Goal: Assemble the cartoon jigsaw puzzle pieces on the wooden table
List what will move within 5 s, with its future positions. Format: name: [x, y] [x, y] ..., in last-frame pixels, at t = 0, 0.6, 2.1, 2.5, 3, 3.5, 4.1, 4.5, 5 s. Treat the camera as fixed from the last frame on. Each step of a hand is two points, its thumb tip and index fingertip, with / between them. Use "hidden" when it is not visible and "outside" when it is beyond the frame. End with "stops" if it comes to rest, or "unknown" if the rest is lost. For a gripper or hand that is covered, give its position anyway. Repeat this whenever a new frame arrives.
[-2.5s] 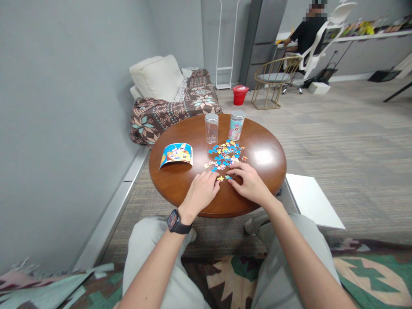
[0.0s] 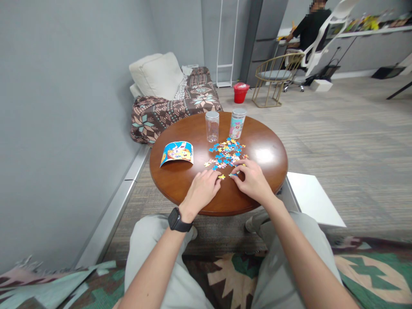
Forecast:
left hand: [218, 180]/[220, 178] [218, 180]/[218, 180] [218, 180]/[220, 177] [217, 180]/[217, 178] [218, 180]/[217, 178] [218, 180]/[219, 180] [217, 180]/[217, 180] [218, 180]/[220, 177] [216, 179]/[217, 168]
right hand: [233, 175]/[232, 176] [234, 176]/[232, 178] [235, 177]/[229, 178] [234, 177]/[230, 177] [235, 176]/[231, 177] [233, 177]/[230, 177] [231, 175]/[230, 177] [242, 170]/[237, 165] [241, 170]/[232, 168]

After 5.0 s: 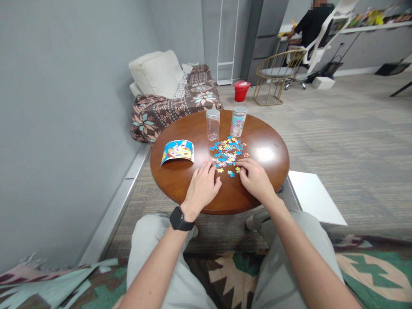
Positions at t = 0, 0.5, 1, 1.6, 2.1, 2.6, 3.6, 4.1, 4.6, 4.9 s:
left hand: [217, 178]/[218, 167] [218, 178]/[222, 168] [219, 178]/[222, 168] [218, 178]/[224, 169] [218, 178]/[223, 170] [219, 178]/[225, 170] [218, 178]/[224, 173] [218, 178]/[226, 173] [217, 178]/[225, 174] [217, 179]/[225, 177]
right hand: [242, 169]/[233, 167] [233, 172]/[226, 165] [229, 174]/[225, 165] [229, 173]/[225, 168] [230, 174]/[224, 169] [230, 175]/[223, 169] [232, 172]/[225, 171] [234, 170]/[228, 171] [235, 169]/[230, 172] [234, 171]/[228, 168]

